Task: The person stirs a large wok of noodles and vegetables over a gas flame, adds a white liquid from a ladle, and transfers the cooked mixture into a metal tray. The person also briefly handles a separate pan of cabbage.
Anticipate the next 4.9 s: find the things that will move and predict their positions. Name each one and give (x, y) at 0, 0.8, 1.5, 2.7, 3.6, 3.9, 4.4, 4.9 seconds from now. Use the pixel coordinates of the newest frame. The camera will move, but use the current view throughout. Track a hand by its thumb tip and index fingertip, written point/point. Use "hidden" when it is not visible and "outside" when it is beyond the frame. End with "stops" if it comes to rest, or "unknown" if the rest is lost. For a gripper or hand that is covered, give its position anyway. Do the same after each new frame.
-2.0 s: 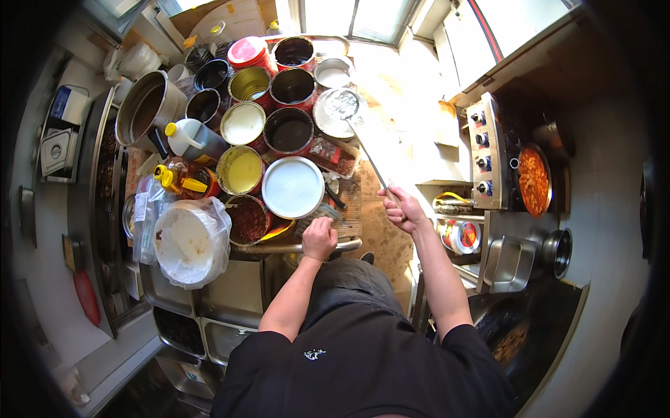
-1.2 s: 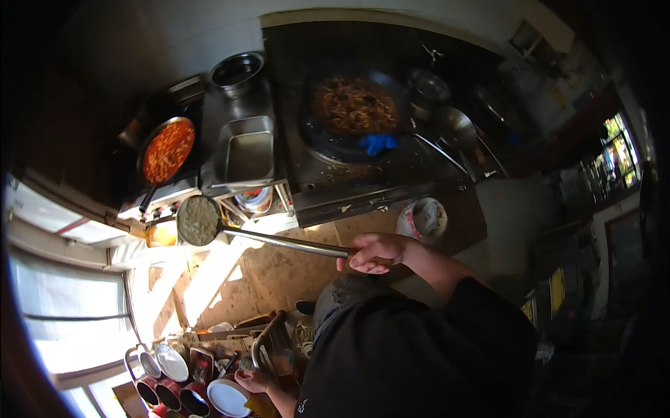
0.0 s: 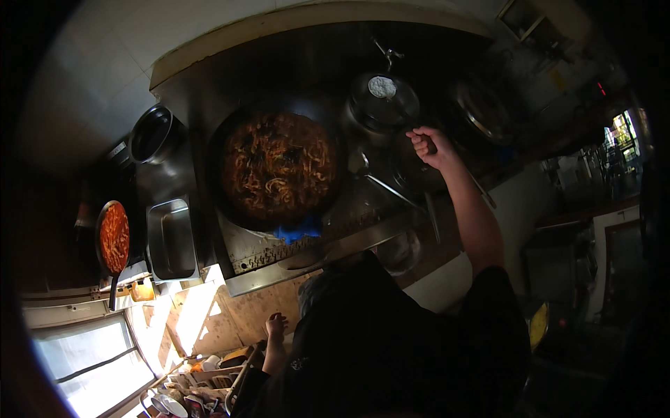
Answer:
long-handled metal ladle: (398, 111) (403, 101) (414, 105) (407, 104) (330, 177) (329, 174) stops
left hand: (279, 314)/(281, 311) (295, 310)/(298, 308) (299, 310)/(301, 308) (239, 289)/(237, 285) (288, 161)/(291, 147) (287, 143)/(288, 141) (275, 142)/(280, 129) (277, 148)/(283, 139)
right hand: (416, 130)/(412, 133) (420, 119)/(416, 124) (430, 120)/(424, 125) (441, 123)/(433, 129) (377, 204)/(368, 208) (378, 206)/(370, 210) stops

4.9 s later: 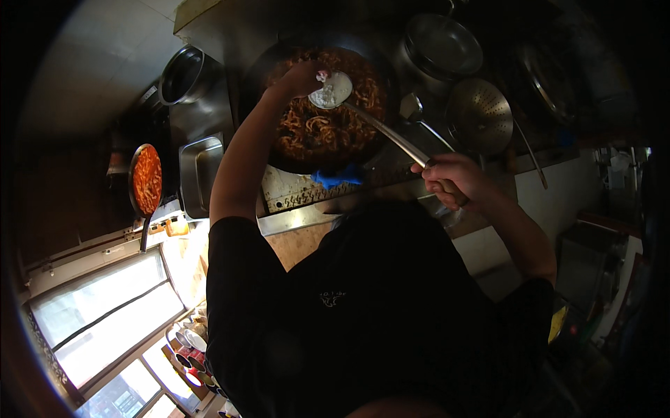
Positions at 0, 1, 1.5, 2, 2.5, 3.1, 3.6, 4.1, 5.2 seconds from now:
left hand: (320, 85)/(328, 76) (329, 92)/(335, 82) (330, 105)/(341, 91) (326, 99)/(336, 81) (323, 101)/(332, 82) (336, 103)/(344, 83) (333, 88)/(337, 82) (338, 77)/(337, 70) (321, 84)/(329, 81)

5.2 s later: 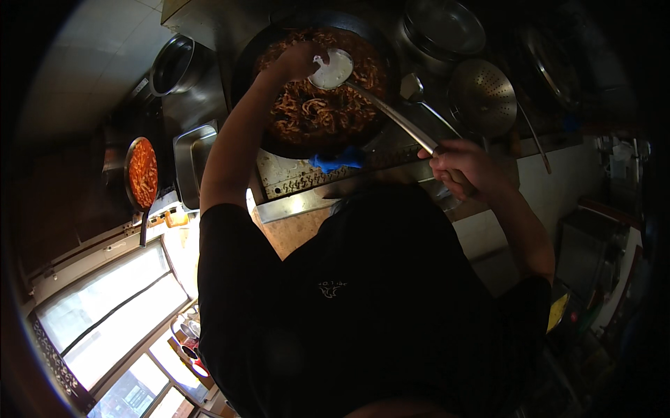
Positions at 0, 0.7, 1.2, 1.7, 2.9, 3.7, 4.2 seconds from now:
long-handled metal ladle: (380, 106) (380, 107) (381, 108) (381, 107) (374, 102) (367, 91) (364, 99)
left hand: (316, 65)/(325, 62) (315, 75)/(320, 72) (318, 73)/(319, 72) (322, 50)/(327, 51) (239, 158)/(230, 149) (262, 165)/(266, 152) (228, 161)/(236, 146)
right hand: (437, 161)/(425, 160) (437, 165)/(424, 162) (438, 167)/(424, 164) (439, 165)/(426, 162) (439, 153)/(424, 152) (443, 143)/(426, 141) (440, 150)/(420, 149)

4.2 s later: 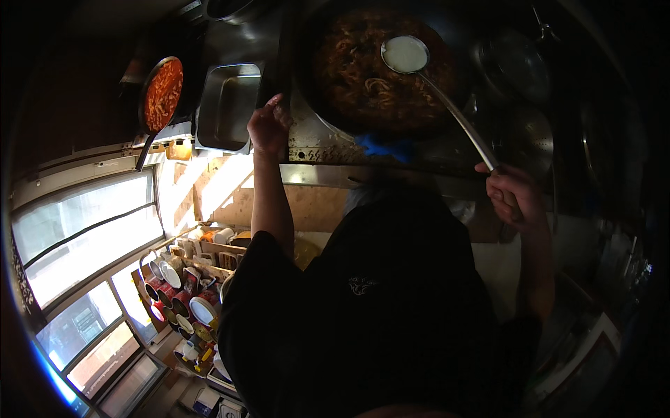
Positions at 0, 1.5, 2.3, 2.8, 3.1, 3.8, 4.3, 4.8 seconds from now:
long-handled metal ladle: (445, 101) (440, 147) (437, 143) (441, 139) (441, 142) (439, 140) (439, 139) (439, 146)
left hand: (267, 108)/(280, 95) (403, 90)/(411, 78) (398, 88)/(405, 85) (394, 81)/(401, 76) (397, 94)/(403, 81) (401, 77)/(409, 74) (402, 78)/(409, 67) (406, 93)/(409, 85)
right hand: (497, 178)/(479, 170) (441, 212)/(439, 210) (439, 215)/(435, 210) (445, 216)/(438, 207) (446, 218)/(440, 211) (444, 213)/(437, 204) (443, 215)/(437, 205) (440, 222)/(437, 214)

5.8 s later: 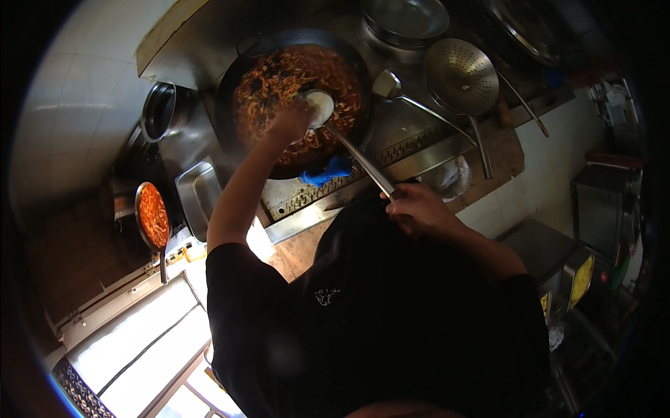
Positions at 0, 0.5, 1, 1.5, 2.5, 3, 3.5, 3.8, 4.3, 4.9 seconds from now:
long-handled metal ladle: (350, 148) (345, 147) (347, 139) (348, 141) (344, 146) (343, 145) (342, 147) (341, 145) (337, 148) (337, 142)
left hand: (306, 124)/(314, 113) (317, 117)/(320, 111) (292, 96)/(305, 82) (299, 100)/(309, 81) (296, 118)/(302, 112) (303, 110)/(309, 103) (310, 107)/(308, 96) (311, 120)/(315, 113) (307, 112)/(307, 103) (302, 95)/(307, 88)

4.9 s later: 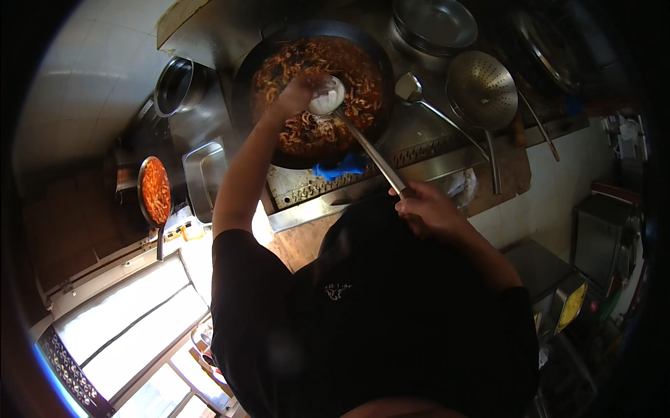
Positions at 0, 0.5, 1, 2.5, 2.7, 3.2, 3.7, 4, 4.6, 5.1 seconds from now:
long-handled metal ladle: (359, 138) (359, 138) (355, 139) (364, 92) (371, 107) (364, 118) (328, 101) (376, 120) (348, 63) (326, 91)
left hand: (326, 86)/(331, 80) (315, 73)/(325, 67) (318, 83)/(320, 69) (232, 62)/(233, 42) (238, 75)/(238, 57) (248, 76)/(249, 60) (270, 85)/(269, 71) (269, 70)/(270, 59) (235, 87)/(234, 71) (233, 90)/(233, 72)
right hand: (400, 205)/(394, 197) (401, 206)/(393, 197) (402, 207)/(394, 198) (437, 146)/(435, 123) (427, 145)/(424, 125) (423, 144)/(420, 130) (371, 132)/(375, 129) (423, 145)/(422, 129) (395, 93)/(399, 82) (390, 99)/(392, 96)

